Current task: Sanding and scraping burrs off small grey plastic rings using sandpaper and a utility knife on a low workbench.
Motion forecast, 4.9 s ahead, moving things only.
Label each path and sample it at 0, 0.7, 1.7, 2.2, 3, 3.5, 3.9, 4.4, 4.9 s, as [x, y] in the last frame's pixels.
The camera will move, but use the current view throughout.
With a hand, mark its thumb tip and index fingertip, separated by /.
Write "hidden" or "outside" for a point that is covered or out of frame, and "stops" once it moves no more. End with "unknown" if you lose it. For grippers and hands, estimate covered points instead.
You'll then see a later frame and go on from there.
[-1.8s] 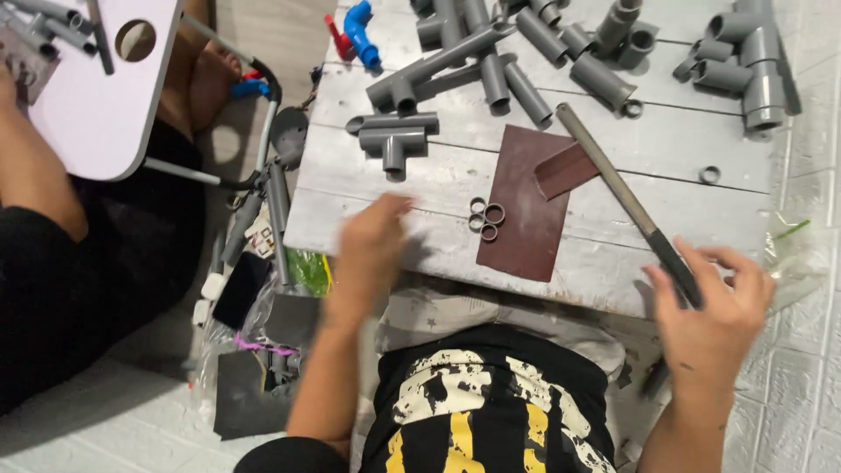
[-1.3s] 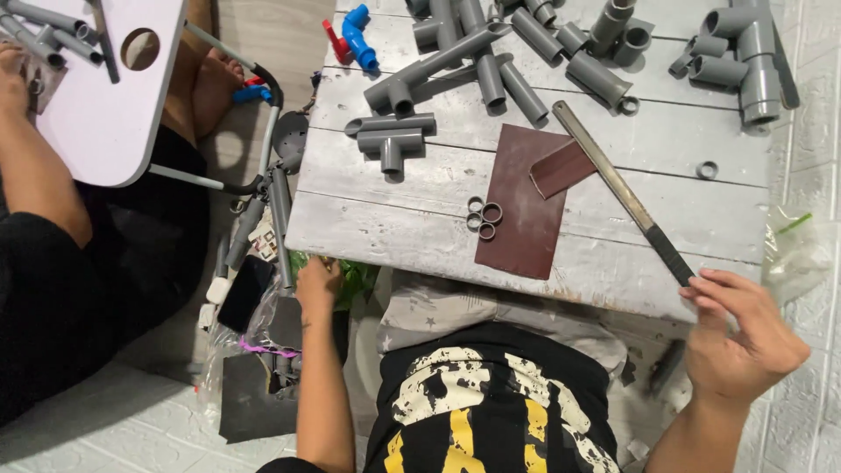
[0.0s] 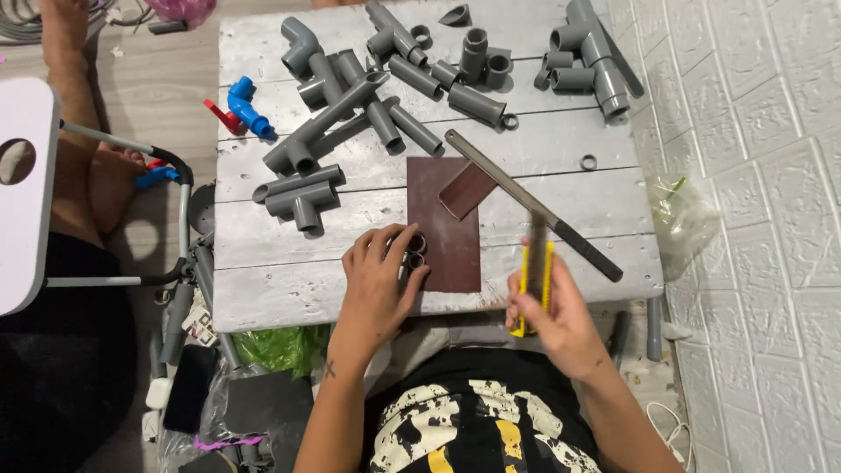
cluster of joined grey plastic rings: [413, 252] [423, 268] [403, 264] [397, 312] [419, 322] [400, 324] [411, 324] stops
yellow utility knife: [535, 277] [497, 325] [477, 337] [499, 354] [528, 339] [540, 331] [525, 328] [524, 325] [521, 322]
left hand: [424, 267]/[417, 226] [393, 262]/[442, 240] [384, 273]/[421, 236] [406, 340]/[384, 297] [436, 338]/[408, 333] [429, 340]/[388, 345] [427, 343]/[400, 346] stops
right hand: [518, 292]/[521, 241] [485, 337]/[483, 290] [461, 341]/[450, 288] [494, 357]/[460, 324] [497, 349]/[478, 318] [524, 341]/[501, 312] [499, 341]/[482, 316] [499, 339]/[481, 312] [497, 333]/[479, 311]

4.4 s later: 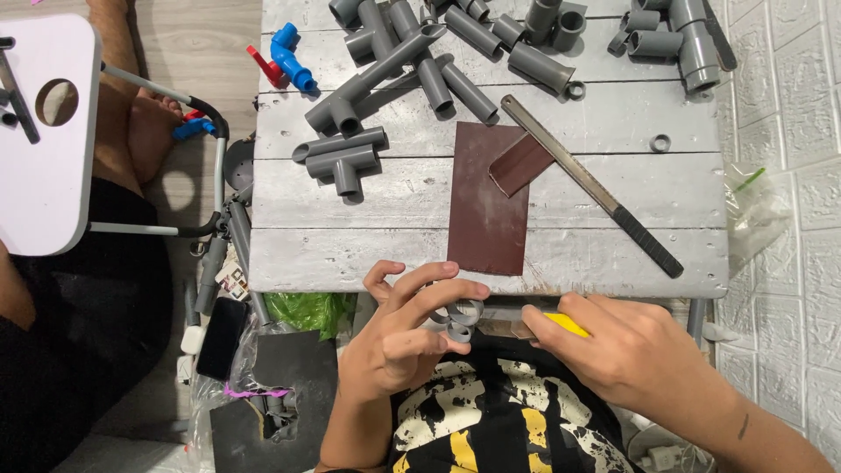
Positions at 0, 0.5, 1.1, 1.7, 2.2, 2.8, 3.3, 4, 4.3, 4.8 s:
cluster of joined grey plastic rings: [459, 319] [457, 319] [408, 284] [448, 292] [461, 288] [468, 309] [456, 296] [460, 295] [458, 295] [436, 296]
yellow utility knife: [569, 326] [566, 324] [592, 313] [560, 339] [513, 344] [513, 341] [504, 348] [505, 346] [506, 346] [509, 361]
left hand: [472, 339]/[444, 344] [472, 342]/[448, 343] [388, 307]/[363, 255] [405, 297]/[430, 265] [420, 304]/[434, 279] [473, 357]/[483, 266] [455, 319]/[468, 255] [459, 318]/[471, 254] [459, 318]/[469, 254] [443, 318]/[444, 252]
right hand: [546, 342]/[531, 312] [545, 336]/[529, 311] [574, 322]/[565, 292] [534, 340]/[530, 312] [490, 335]/[489, 315] [487, 335]/[490, 312] [480, 342]/[482, 323] [483, 340]/[480, 320] [482, 341]/[479, 323] [483, 353]/[480, 340]

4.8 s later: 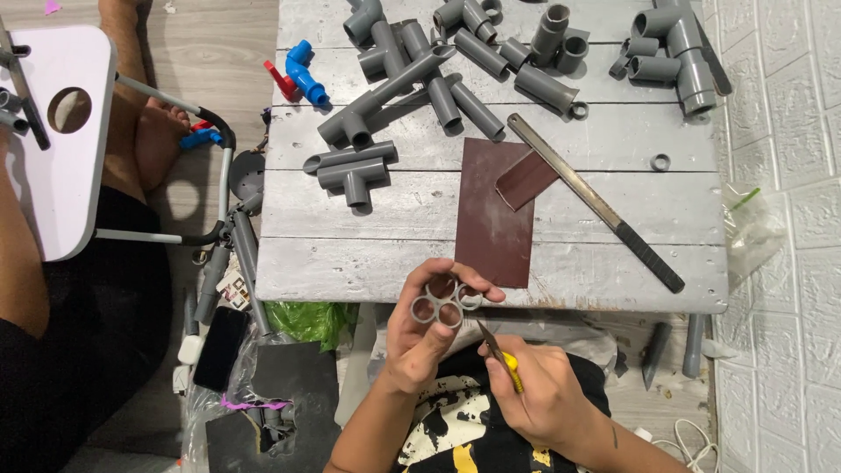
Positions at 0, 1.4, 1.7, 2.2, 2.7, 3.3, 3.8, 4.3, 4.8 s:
cluster of joined grey plastic rings: [444, 302] [456, 314] [461, 316] [475, 318] [484, 326] [482, 327] [478, 328] stops
yellow utility knife: [513, 369] [522, 403] [529, 400] [585, 352] hidden hidden hidden hidden [615, 351]
left hand: [451, 325]/[453, 260] [465, 338]/[450, 292] [471, 340]/[458, 295] [483, 340]/[475, 294] [482, 344]/[502, 294] [476, 350]/[512, 300] stops
right hand: [487, 362]/[484, 348] [508, 379]/[484, 373] [513, 382]/[491, 376] [569, 356]/[543, 332] [566, 351]/[542, 323] [524, 354]/[526, 339] [519, 350]/[523, 339] [520, 349]/[533, 355] [511, 335]/[543, 365]

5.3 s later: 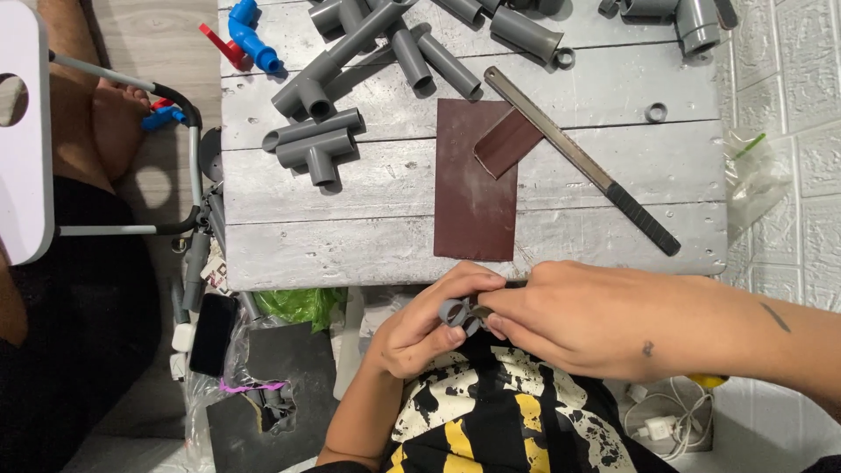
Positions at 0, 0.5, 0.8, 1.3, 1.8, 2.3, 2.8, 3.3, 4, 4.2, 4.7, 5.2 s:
yellow utility knife: [615, 352] [619, 331] [621, 318] [622, 312] [613, 394] [603, 380] [635, 318] [634, 295] [619, 307] stops
left hand: [462, 333]/[497, 287] [459, 338]/[495, 303] [456, 339]/[497, 306] [456, 338]/[503, 293] [460, 337]/[497, 290] [472, 328]/[465, 278] [457, 328]/[473, 275] [452, 305]/[493, 262] [446, 288]/[503, 288] [449, 287]/[506, 293] [458, 286]/[508, 291] [451, 283]/[504, 291]
right hand: [506, 329]/[529, 339] [512, 346]/[518, 333] [520, 329]/[514, 315] [533, 313]/[501, 285] [495, 331]/[516, 363] [506, 326]/[528, 364] [556, 344]/[533, 313] [555, 318]/[514, 283] [533, 327]/[512, 298] [524, 330]/[517, 305] [514, 325]/[527, 311] [522, 328]/[516, 312]

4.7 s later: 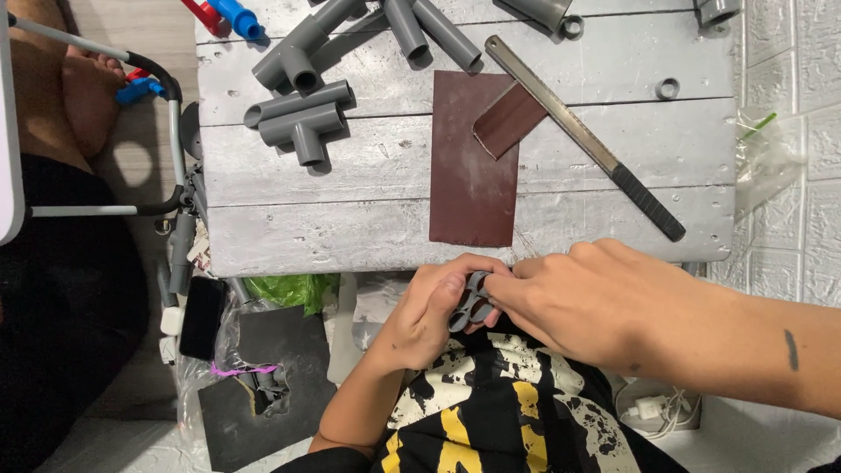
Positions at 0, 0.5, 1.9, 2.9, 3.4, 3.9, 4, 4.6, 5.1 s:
cluster of joined grey plastic rings: [472, 301] [466, 301] [479, 289] [475, 294] [470, 293] [464, 310] [460, 314] [443, 297] [442, 299]
yellow utility knife: [630, 298] [629, 297] [617, 338] [614, 364] [612, 378] [608, 392] [613, 397] hidden hidden
left hand: [458, 275]/[511, 280] [451, 273]/[507, 280] [466, 273]/[504, 264] [457, 281]/[503, 266] [458, 286]/[493, 256] [453, 327]/[481, 280] [444, 330]/[475, 284] [405, 287]/[451, 263] [422, 298]/[458, 272]
right hand: [516, 315]/[529, 300] [524, 318]/[518, 301] [503, 293]/[528, 319] [500, 311]/[527, 324] [496, 301]/[524, 349] [493, 318]/[516, 357] [496, 325]/[519, 362] [488, 323]/[496, 326] [471, 319]/[475, 322]

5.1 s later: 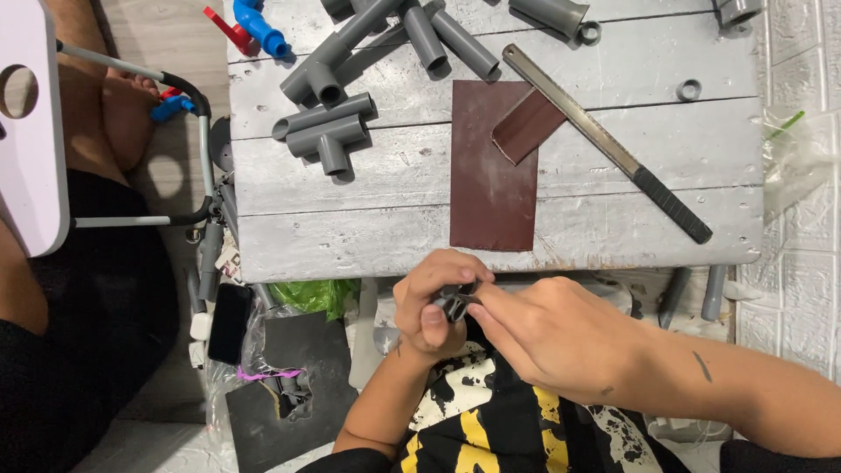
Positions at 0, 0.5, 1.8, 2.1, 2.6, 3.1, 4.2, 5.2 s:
cluster of joined grey plastic rings: [455, 302] [462, 308] [511, 319] [526, 340] [540, 354] [486, 326] [467, 297] [488, 278]
yellow utility knife: hidden hidden hidden hidden hidden [553, 381] [552, 359] [665, 295]
left hand: [435, 301]/[470, 276] [472, 324]/[483, 271] [535, 342]/[490, 311] [547, 354]/[501, 331] [554, 375]/[519, 352] [485, 339]/[515, 310] [437, 282]/[473, 284] [466, 273]/[488, 261]
right hand: [483, 322]/[488, 325] [514, 329]/[531, 343] [570, 318]/[559, 311] [536, 332]/[548, 345] [549, 348]/[560, 342] [516, 340]/[520, 362] [494, 337]/[498, 365] [553, 273]/[556, 275]

